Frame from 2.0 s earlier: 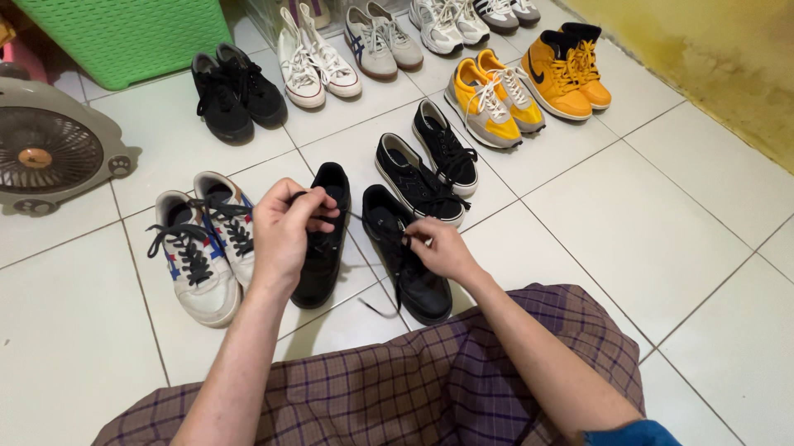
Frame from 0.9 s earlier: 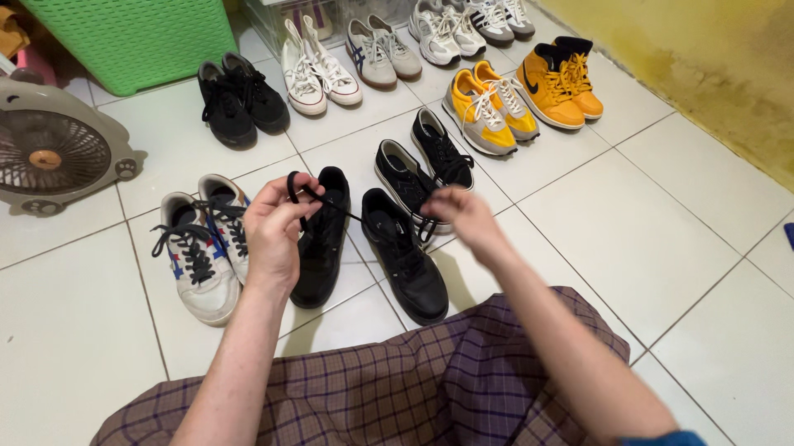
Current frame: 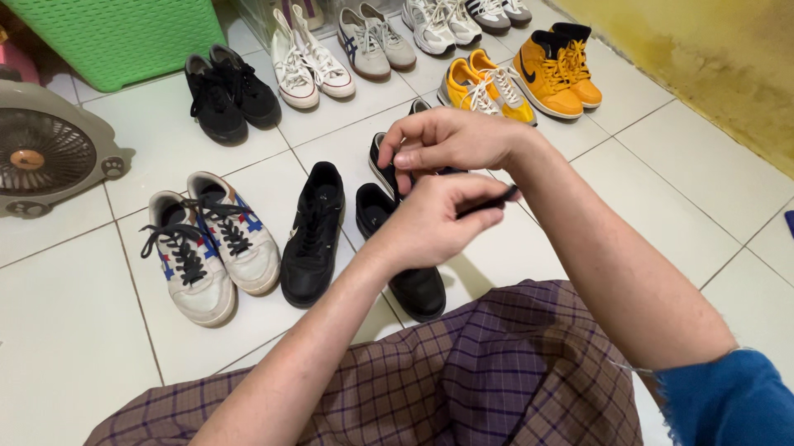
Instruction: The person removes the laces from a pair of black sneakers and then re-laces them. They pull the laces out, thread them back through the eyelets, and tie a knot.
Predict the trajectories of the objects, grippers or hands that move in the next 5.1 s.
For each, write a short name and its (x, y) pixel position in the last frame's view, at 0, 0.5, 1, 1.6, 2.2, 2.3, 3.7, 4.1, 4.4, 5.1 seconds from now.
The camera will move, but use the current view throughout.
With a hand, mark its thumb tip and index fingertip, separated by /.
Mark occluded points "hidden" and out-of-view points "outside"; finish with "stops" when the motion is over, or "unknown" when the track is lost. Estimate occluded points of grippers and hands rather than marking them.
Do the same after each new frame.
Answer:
black leather sneaker: (403, 263) (403, 263) (403, 263) (403, 263) (403, 263) (403, 263) (403, 263) (392, 248) stops
black shoelace: (478, 208) (408, 215) (391, 182) (373, 191) (397, 238) (397, 235) (379, 231) (408, 196) (421, 190) (426, 195)
left hand: (503, 213)/(516, 193) (428, 149)/(441, 136) (366, 109)/(382, 97) (364, 202)/(373, 201) (214, 155)/(253, 173) (239, 150)/(273, 168) (328, 235)/(308, 209) (390, 256)/(390, 239) (392, 257)/(393, 247) (394, 259)/(393, 252)
right hand: (396, 162)/(382, 167) (412, 112)/(394, 104) (396, 167)/(375, 146) (388, 153)/(372, 159) (563, 165)/(546, 168) (556, 149)/(540, 149) (399, 163)/(386, 173) (467, 88)/(444, 105) (504, 69)/(480, 90) (519, 104)/(509, 111)

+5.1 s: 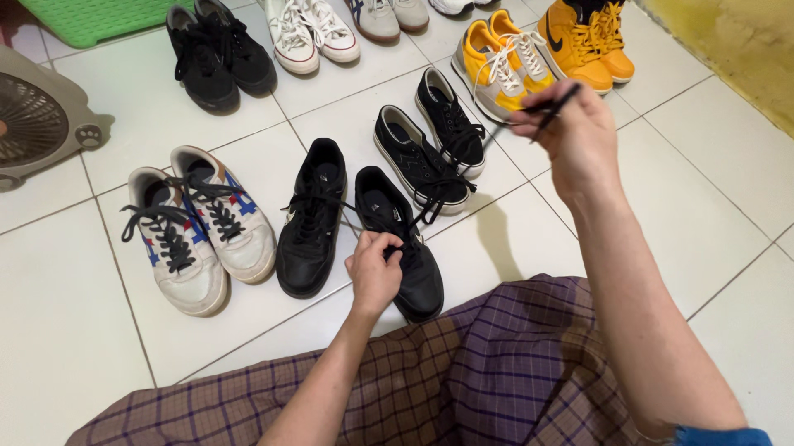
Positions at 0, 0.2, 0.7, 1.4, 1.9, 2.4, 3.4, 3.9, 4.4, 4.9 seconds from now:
black shoelace: (440, 188) (407, 228) (392, 234) (395, 227) (395, 230) (394, 237) (398, 239) (407, 234) (453, 220) (457, 224)
left hand: (400, 254)/(399, 246) (400, 253)/(405, 247) (397, 255)/(394, 231) (384, 226)/(387, 219) (385, 226)/(380, 214) (387, 236)/(385, 224) (391, 246)/(386, 219) (390, 243)/(380, 199) (373, 211)/(372, 209) (387, 177)/(386, 172)
right hand: (561, 87)/(548, 95) (451, 126)/(422, 117) (413, 227)/(391, 215) (416, 237)/(410, 230) (409, 228)/(404, 221) (403, 239)/(399, 228) (420, 240)/(402, 229) (439, 241)/(430, 224) (570, 142)/(566, 119) (562, 169)/(550, 142)

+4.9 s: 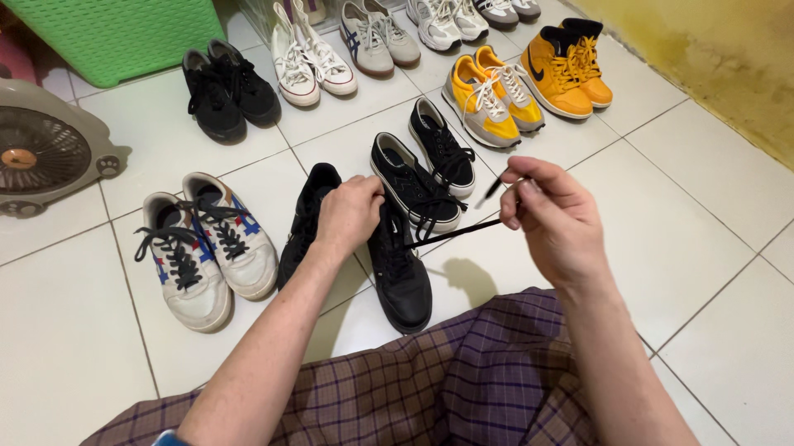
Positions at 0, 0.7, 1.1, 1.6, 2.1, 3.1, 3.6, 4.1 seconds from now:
black shoelace: (440, 237) (449, 266) (457, 227) (464, 236) (472, 224) (480, 226) (469, 249) (403, 259)
left hand: (379, 198)/(378, 194) (370, 199)/(366, 190) (385, 203)/(385, 195) (357, 218)/(365, 213) (382, 245)/(381, 243) (387, 254)/(395, 250) (388, 254)/(394, 255) (396, 261)/(396, 255)
right hand: (529, 185)/(517, 162) (508, 185)/(498, 164) (575, 133)/(563, 107) (542, 160)/(541, 130) (577, 147)/(567, 118) (594, 157)/(603, 118) (550, 184)/(553, 144) (416, 252)/(405, 237)

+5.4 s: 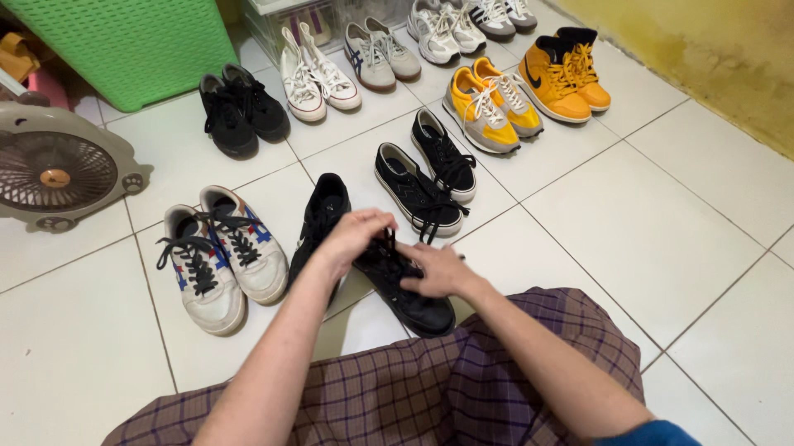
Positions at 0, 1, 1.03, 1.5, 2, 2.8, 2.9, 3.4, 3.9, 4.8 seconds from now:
black leather sneaker: (399, 275) (367, 268) (365, 268) (364, 272) (368, 272) (370, 272) (368, 272) (362, 271) stops
black shoelace: (392, 250) (373, 258) (371, 258) (367, 270) (384, 266) (377, 257) (372, 259) (365, 263) stops
left hand: (389, 223)/(392, 234) (331, 195)/(344, 233) (326, 192)/(343, 236) (344, 250)/(351, 247) (367, 263)/(358, 262) (365, 265)/(359, 256) (364, 267)/(358, 258) (355, 261)/(352, 260) stops
right hand: (404, 281)/(396, 239) (373, 209)/(377, 205) (370, 215)/(372, 211) (394, 257)/(391, 243) (388, 252)/(387, 247) (377, 245)/(369, 244) (379, 246)/(371, 244) (370, 262)/(373, 251) (366, 262)/(364, 250) (376, 261)/(364, 256)

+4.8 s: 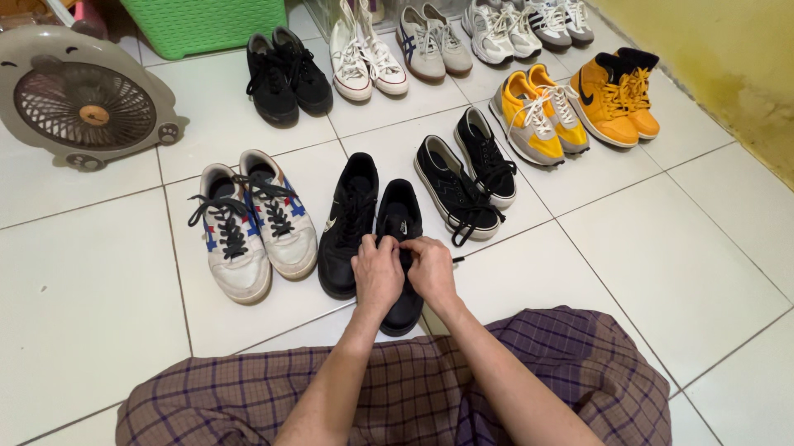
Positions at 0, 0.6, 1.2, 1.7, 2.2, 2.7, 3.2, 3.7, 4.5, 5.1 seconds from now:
black shoelace: (404, 255) (405, 249) (394, 252) (394, 246) (393, 244) (391, 247) (391, 245) (386, 246) (376, 268) (411, 250)
left hand: (398, 250)/(396, 245) (400, 251)/(397, 243) (392, 231)/(397, 215) (395, 229)/(393, 223) (400, 228)/(397, 221) (400, 227)/(398, 219) (395, 226)/(394, 214) (392, 226)/(393, 212) (385, 229)/(377, 208) (409, 232)/(413, 229)
right hand: (415, 251)/(405, 244) (412, 250)/(409, 241) (408, 242)/(404, 235) (409, 246)/(408, 238) (406, 243)/(397, 232) (402, 241)/(403, 239) (408, 242)/(399, 231) (395, 244)/(392, 239) (315, 340)/(297, 317) (419, 253)/(419, 243)

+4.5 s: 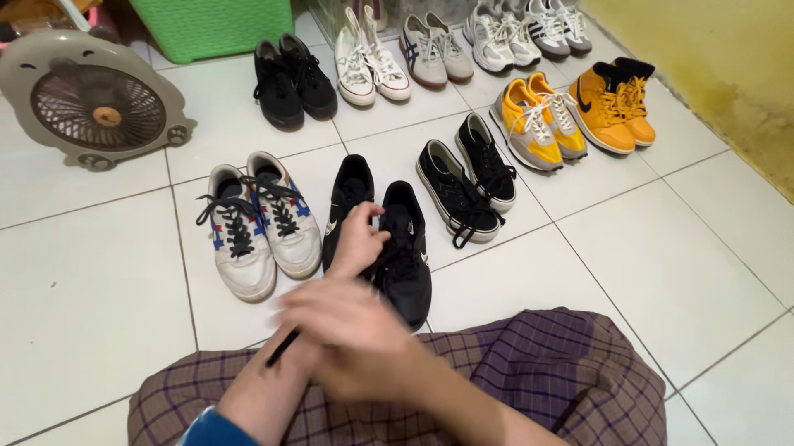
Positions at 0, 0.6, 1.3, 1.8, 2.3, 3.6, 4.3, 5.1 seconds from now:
black shoelace: (382, 266) (414, 254) (413, 261) (422, 257) (417, 260) (409, 251) (409, 250) (403, 255)
left hand: (388, 234)/(381, 213) (413, 237)/(416, 234) (398, 257)/(396, 247) (415, 248)/(408, 244) (406, 256)/(401, 248) (398, 252)/(397, 246) (404, 251)/(401, 249) (397, 261)/(399, 252)
right hand: (323, 335)/(306, 311) (422, 258)/(421, 247) (426, 252)/(419, 255) (424, 250)/(418, 251) (419, 249)/(417, 254) (405, 243)/(404, 226) (405, 239)/(405, 224) (409, 254)/(415, 253)

